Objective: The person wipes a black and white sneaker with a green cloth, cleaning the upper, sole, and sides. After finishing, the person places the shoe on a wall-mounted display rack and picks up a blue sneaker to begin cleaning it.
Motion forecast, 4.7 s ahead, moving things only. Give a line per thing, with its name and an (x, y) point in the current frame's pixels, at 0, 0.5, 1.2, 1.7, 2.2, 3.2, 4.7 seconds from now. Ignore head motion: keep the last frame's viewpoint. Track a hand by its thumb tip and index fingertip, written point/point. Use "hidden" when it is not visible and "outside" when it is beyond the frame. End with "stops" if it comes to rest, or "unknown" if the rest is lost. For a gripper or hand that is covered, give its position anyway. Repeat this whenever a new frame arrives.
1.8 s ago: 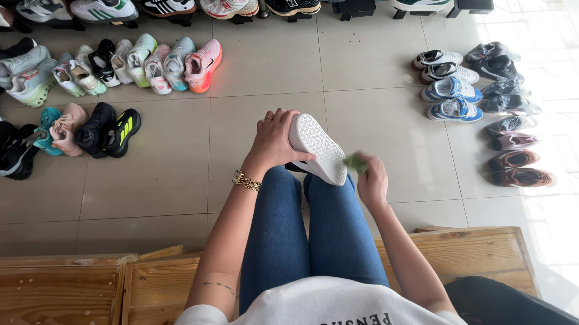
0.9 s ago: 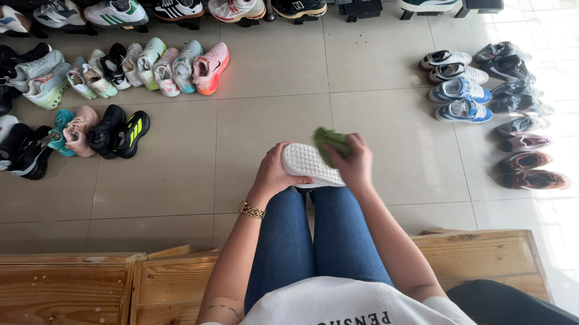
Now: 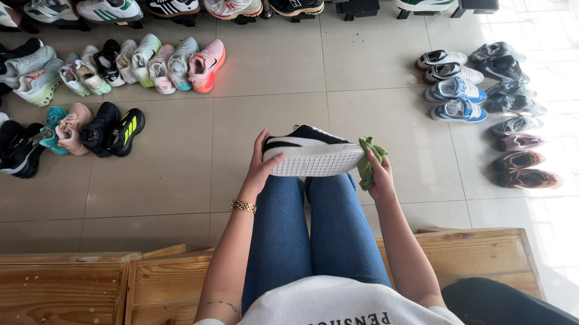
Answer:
black and white sneaker: (313, 153) (316, 152) (311, 160) (315, 161) (320, 183) (310, 171) (318, 155)
green cloth: (369, 161) (270, 148) (354, 149) (309, 154) (372, 163) (331, 159) (284, 160)
left hand: (287, 157)/(267, 128) (298, 180)/(282, 139) (290, 190)/(286, 154) (291, 190)/(287, 151) (302, 205)/(287, 158) (303, 171)/(286, 158) (283, 144)/(287, 151)
right hand: (369, 151)/(370, 152) (280, 164)/(269, 160) (370, 171)/(353, 165) (323, 174)/(305, 169) (379, 180)/(373, 170) (343, 182)/(323, 168) (293, 176)/(278, 173)

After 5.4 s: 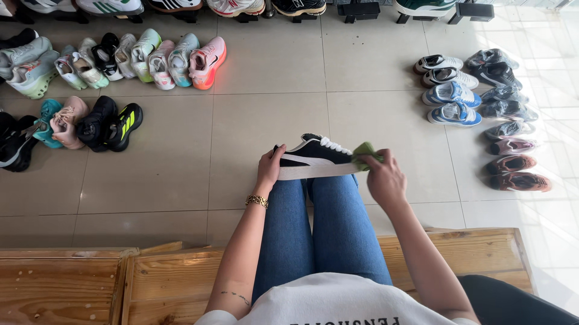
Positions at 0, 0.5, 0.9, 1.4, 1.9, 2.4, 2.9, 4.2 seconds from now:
black and white sneaker: (318, 159) (321, 162) (312, 156) (310, 174) (310, 171) (308, 175) (319, 166) (313, 161)
green cloth: (365, 155) (367, 160) (355, 144) (305, 157) (308, 133) (321, 159) (264, 165) (342, 139)
left hand: (290, 147)/(283, 152) (282, 145)/(289, 143) (284, 148)/(284, 139) (285, 192)/(277, 151) (285, 190)/(280, 151) (292, 197)/(281, 154) (293, 195)/(285, 156) (293, 172)/(286, 143)
right hand: (375, 176)/(361, 165) (368, 163)/(362, 153) (360, 153)/(350, 138) (322, 174)/(301, 167) (322, 153)/(306, 148) (338, 173)/(319, 173) (281, 171)/(268, 177) (357, 153)/(335, 144)

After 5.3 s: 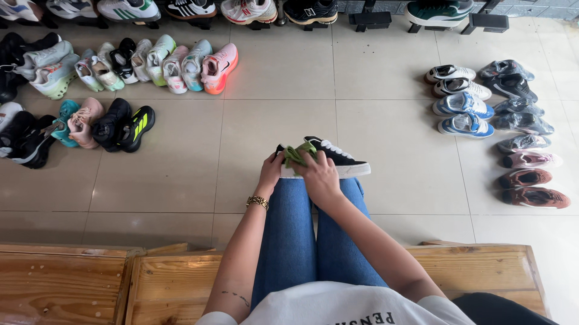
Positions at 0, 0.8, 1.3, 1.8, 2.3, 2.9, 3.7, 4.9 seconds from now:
black and white sneaker: (326, 159) (326, 157) (321, 160) (318, 166) (319, 178) (322, 179) (320, 165) (321, 166)
green cloth: (298, 154) (308, 159) (350, 139) (350, 162) (339, 160) (329, 147) (347, 171) (354, 167)
left hand: (295, 150)/(291, 152) (297, 150)/(291, 152) (296, 149)/(288, 150) (298, 159)/(290, 153) (299, 173)/(295, 157) (298, 173)/(296, 159) (295, 154)/(291, 158) (313, 183)/(291, 163)
right hand: (308, 176)/(290, 169) (314, 181)/(298, 174) (359, 165)/(345, 151) (364, 179)/(351, 176) (354, 179)/(334, 170) (330, 161)/(321, 153) (357, 192)/(341, 182) (358, 191)/(347, 175)

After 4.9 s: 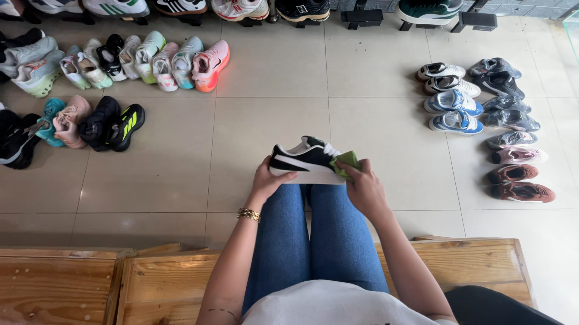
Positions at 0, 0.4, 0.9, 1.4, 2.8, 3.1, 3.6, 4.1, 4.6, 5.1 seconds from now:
black and white sneaker: (313, 162) (334, 155) (345, 155) (345, 152) (347, 149) (351, 143) (342, 147) (359, 148) (364, 151) (361, 153)
green cloth: (346, 163) (372, 148) (371, 135) (370, 127) (360, 134) (385, 152) (356, 126) (395, 120) (369, 135) (368, 146)
left hand: (305, 180)/(282, 160) (339, 171)/(306, 145) (350, 180)/(331, 140) (354, 185)/(336, 141) (364, 169)/(348, 135) (362, 172)/(340, 133) (353, 174)/(330, 137) (366, 180)/(353, 138) (368, 179)/(358, 140) (370, 180)/(360, 138)
right hand: (350, 186)/(339, 172) (368, 166)/(366, 143) (355, 151)/(363, 146) (368, 145)/(360, 131) (370, 156)/(354, 146) (388, 156)/(383, 150) (343, 148)/(356, 127) (382, 140)/(393, 121) (373, 155)/(368, 135) (373, 162)/(368, 145)

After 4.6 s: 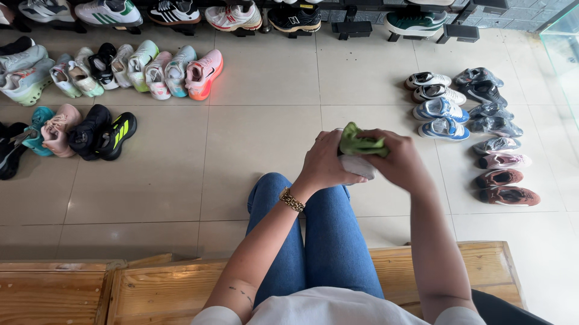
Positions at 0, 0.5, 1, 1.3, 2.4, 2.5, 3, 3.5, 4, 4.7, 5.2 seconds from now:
black and white sneaker: (356, 157) (354, 159) (314, 151) (301, 159) (331, 151) (332, 148) (309, 163) (314, 174) (306, 172) stops
green cloth: (361, 142) (360, 153) (344, 167) (350, 148) (360, 171) (356, 176) (371, 172) (265, 174) (317, 168) (283, 162) (350, 176)
left hand: (361, 185)/(350, 147) (362, 186)/(352, 145) (323, 174)/(303, 122) (298, 185)/(284, 131) (333, 199)/(323, 130) (327, 192)/(316, 136) (292, 195)/(285, 160) (294, 195)/(291, 169) (294, 186)/(289, 163) (294, 191)/(290, 167) (292, 188)/(288, 170)
right hand: (366, 161)/(360, 142) (365, 168)/(360, 151) (340, 175)/(339, 160) (348, 168)/(344, 154) (352, 164)/(372, 145) (381, 158)/(363, 152) (369, 161)/(371, 159) (269, 193)/(263, 178) (319, 185)/(319, 177) (288, 180)/(283, 173) (353, 188)/(346, 184)

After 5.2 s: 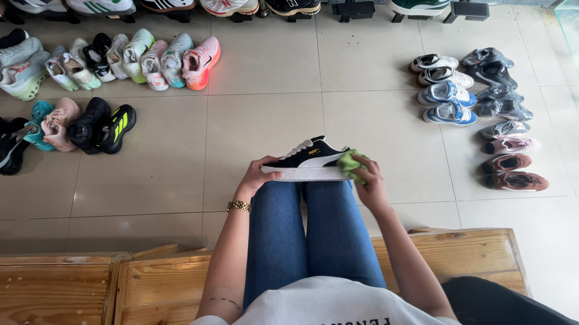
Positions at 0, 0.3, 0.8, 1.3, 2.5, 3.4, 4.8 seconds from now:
green cloth: (351, 165) (365, 150) (348, 154) (329, 175) (364, 163) (266, 146) (284, 166)
left hand: (291, 179)/(287, 160) (291, 181)/(287, 160) (290, 182)/(288, 161) (289, 170)/(288, 162) (292, 181)/(286, 158) (290, 178)/(235, 140) (287, 164)/(280, 145)
right hand: (354, 178)/(347, 174) (374, 166)/(364, 156) (353, 171)/(345, 165) (330, 189)/(327, 189) (364, 171)/(361, 162) (273, 160)/(275, 158) (294, 183)/(282, 181)

